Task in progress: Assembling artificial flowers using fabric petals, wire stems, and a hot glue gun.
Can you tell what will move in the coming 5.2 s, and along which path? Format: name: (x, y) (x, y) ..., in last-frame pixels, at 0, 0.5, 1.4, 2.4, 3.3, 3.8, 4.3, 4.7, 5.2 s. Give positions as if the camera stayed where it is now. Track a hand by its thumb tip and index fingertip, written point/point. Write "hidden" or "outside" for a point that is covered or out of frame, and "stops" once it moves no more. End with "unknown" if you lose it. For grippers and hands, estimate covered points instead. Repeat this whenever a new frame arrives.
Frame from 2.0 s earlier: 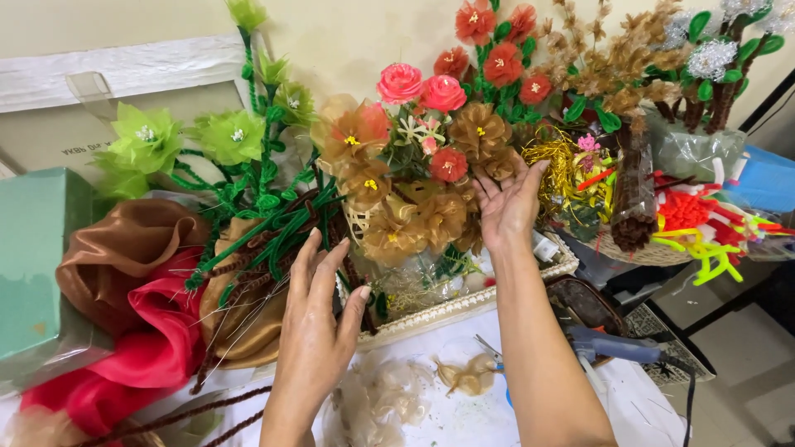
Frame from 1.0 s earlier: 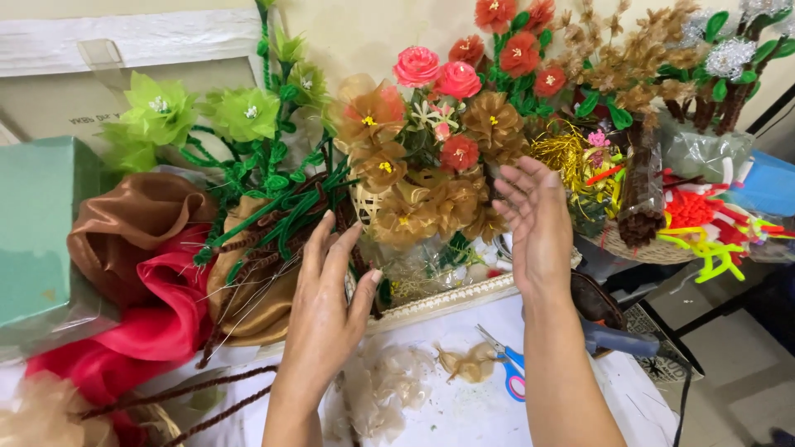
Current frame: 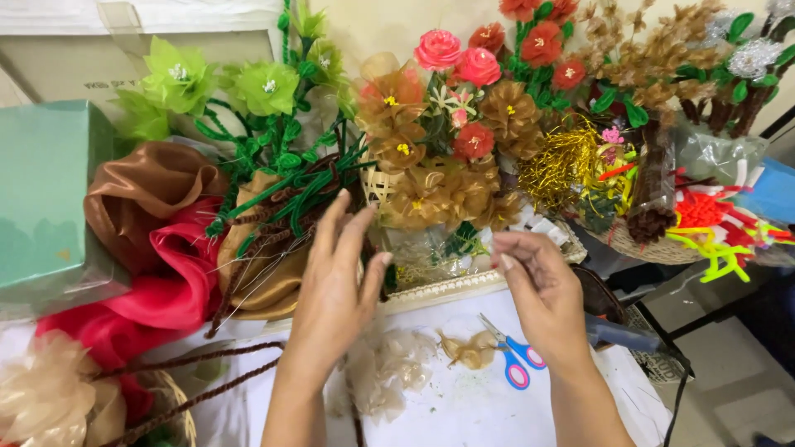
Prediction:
brown pipe cleaner stem: (356, 420) (356, 420) (356, 420) (344, 401) (420, 359) (454, 347) (453, 353) (451, 369) (454, 376)
left hand: (384, 253)/(372, 205) (315, 248)/(306, 206) (316, 251)/(315, 217) (331, 260)/(326, 223) (384, 279)/(374, 261) (442, 332)/(439, 319) (439, 341)/(445, 327) (443, 355)/(452, 346) (446, 358)/(457, 350)
right hand: (504, 261)/(495, 237) (394, 287)/(399, 287) (373, 315)/(375, 312) outside/(371, 436) (432, 410)/(423, 369) (438, 390)/(440, 366) outside (601, 362)/(597, 309) (603, 350)/(595, 324)

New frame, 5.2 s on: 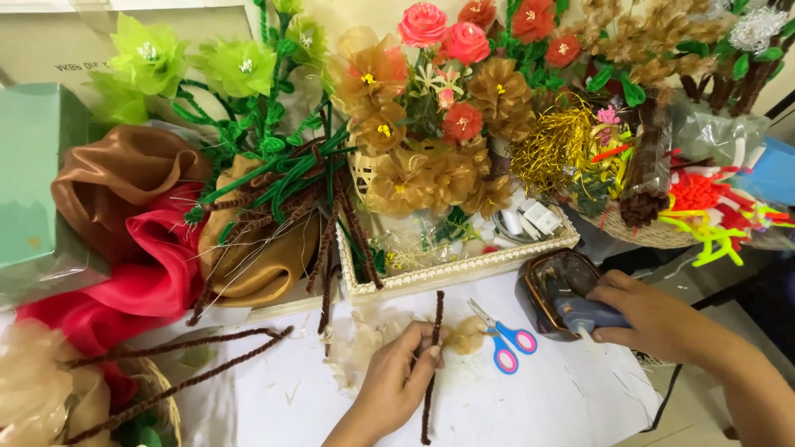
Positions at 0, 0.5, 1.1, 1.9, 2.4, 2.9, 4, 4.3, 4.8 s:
brown pipe cleaner stem: (432, 368) (439, 365) (434, 362) (365, 353) (365, 352) hidden hidden hidden hidden
brown pipe cleaner stem: hidden hidden hidden hidden hidden hidden (396, 260) (402, 254) (389, 243)
blue-grey hot glue gun: (594, 314) (662, 316) (612, 312) (591, 315) stops
left hand: (434, 346)/(446, 338) (439, 348)/(447, 345) (432, 338)/(438, 328) (368, 337)/(374, 305) (361, 315)/(374, 281) (354, 281)/(358, 238) (347, 256)/(359, 221) (349, 242)/(351, 211) (347, 253)/(347, 234)
right hand: (595, 337)/(589, 311) (650, 342)/(663, 317) (597, 336)/(619, 312) (594, 333)/(588, 292) (417, 324)/(420, 324) (363, 248)/(372, 248) (419, 317)/(434, 333) (434, 332)/(447, 340) (425, 302)/(443, 323)

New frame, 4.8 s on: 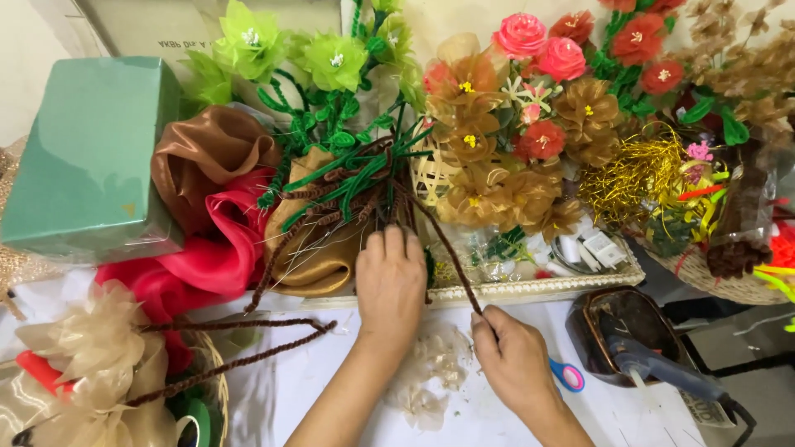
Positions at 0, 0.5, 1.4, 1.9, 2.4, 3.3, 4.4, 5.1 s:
brown pipe cleaner stem: (450, 255) (455, 247) (411, 251) (409, 250) (416, 252) stops
long brown pipe cleaner stem: hidden hidden (377, 224) (390, 238) (368, 235) (415, 314) (462, 320) (525, 294)
left hand: (403, 258)/(406, 238) (378, 247)/(381, 244) (388, 244)/(395, 224) (360, 303)/(379, 266) (313, 308)/(318, 278) (366, 406)/(372, 378) (401, 396)/(407, 393) (452, 344)/(459, 355)
right hand: (478, 320)/(494, 345) (492, 326)/(494, 354) (400, 249)/(407, 248) (399, 228)/(405, 244) (411, 228)/(414, 226) (450, 249)/(450, 258) (449, 333)/(435, 338) (513, 299)/(495, 305)

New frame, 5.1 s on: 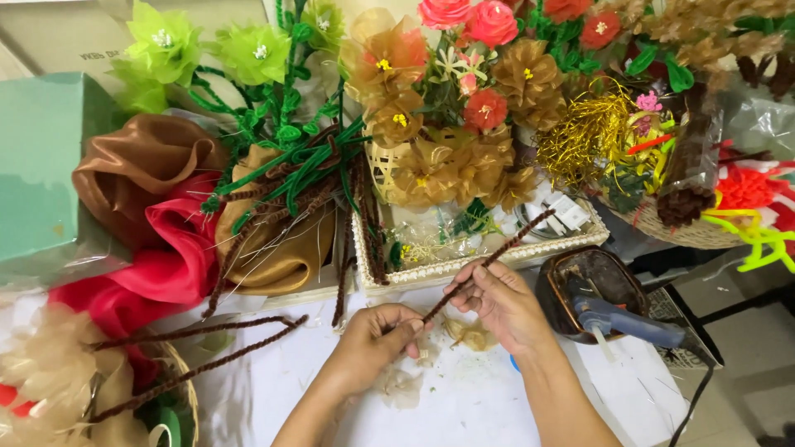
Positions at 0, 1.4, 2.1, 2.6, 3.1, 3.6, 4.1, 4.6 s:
long brown pipe cleaner stem: (484, 264) (475, 272) (473, 272) (469, 276) (434, 342) (409, 349) (440, 328) (427, 348)
left hand: (418, 323)/(426, 332) (402, 319)/(403, 309) (407, 324)/(409, 315) (345, 354)/(373, 349) unknown
right hand: (474, 271)/(458, 279) (462, 281)/(446, 284) (478, 269)/(463, 276) (502, 252)/(487, 260) (434, 331)/(422, 348) (396, 375)/(387, 357) (430, 330)/(434, 341) (463, 291)/(450, 291)

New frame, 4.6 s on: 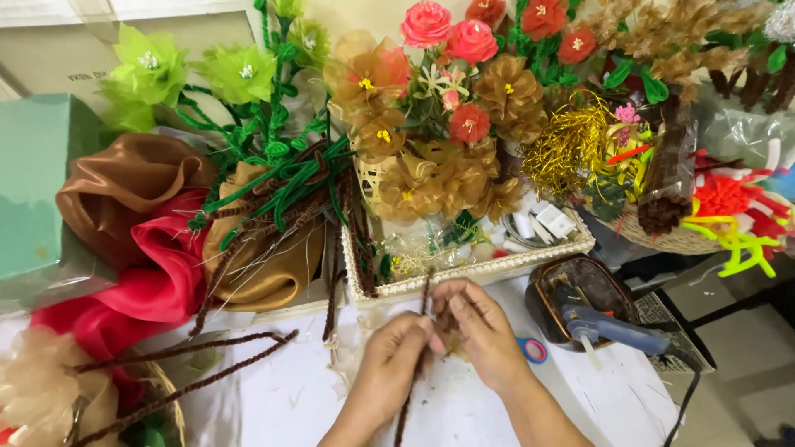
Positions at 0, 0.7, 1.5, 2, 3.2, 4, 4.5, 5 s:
long brown pipe cleaner stem: (414, 360) (428, 375) (441, 347) (454, 352) (471, 364) stops
left hand: (425, 322)/(438, 349) (446, 345)/(460, 348) (452, 312)/(474, 300) (468, 322)/(487, 313) (486, 332)/(504, 325) stops
right hand: (449, 302)/(435, 302) (457, 288)/(449, 302) (738, 428)/(720, 417) (602, 358)/(605, 309) (604, 358)/(604, 334) (594, 350)/(604, 333) stops

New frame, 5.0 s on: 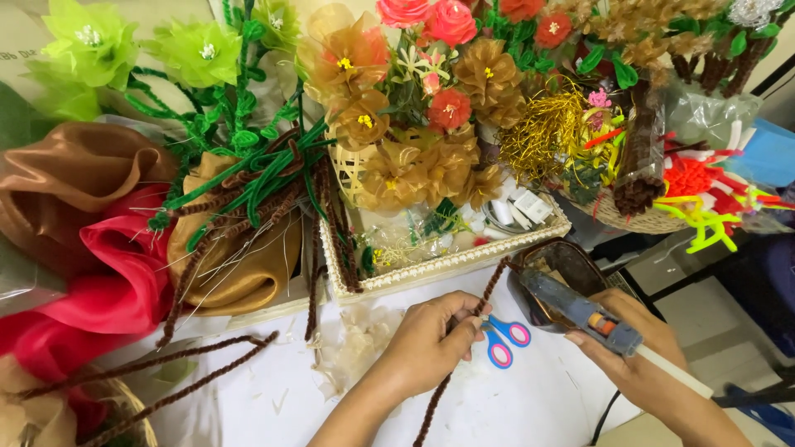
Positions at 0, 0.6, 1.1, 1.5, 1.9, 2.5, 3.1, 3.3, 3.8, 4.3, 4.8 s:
long brown pipe cleaner stem: (457, 353) (458, 352) (460, 352) (460, 353) (457, 353) (456, 355) (454, 354) (453, 354) (430, 345) (404, 354) (390, 359)
left hand: (472, 319)/(487, 313) (473, 320)/(488, 313) (473, 320)/(490, 313) (473, 320)/(489, 314) (473, 321)/(489, 315) (475, 321)/(489, 316) (471, 318)/(486, 314) (471, 321)/(487, 315) (446, 306)/(467, 296) (428, 305)/(447, 291) (416, 301)/(429, 288)
right hand: (572, 335)/(583, 317) (573, 336)/(582, 315) (574, 334)/(587, 319) (574, 337)/(584, 315) (578, 329)/(592, 316) (572, 337)/(581, 321) (574, 334)/(582, 319) (583, 328)/(595, 312) (588, 326)/(590, 296) (633, 323)/(614, 283) (491, 339)/(477, 323)

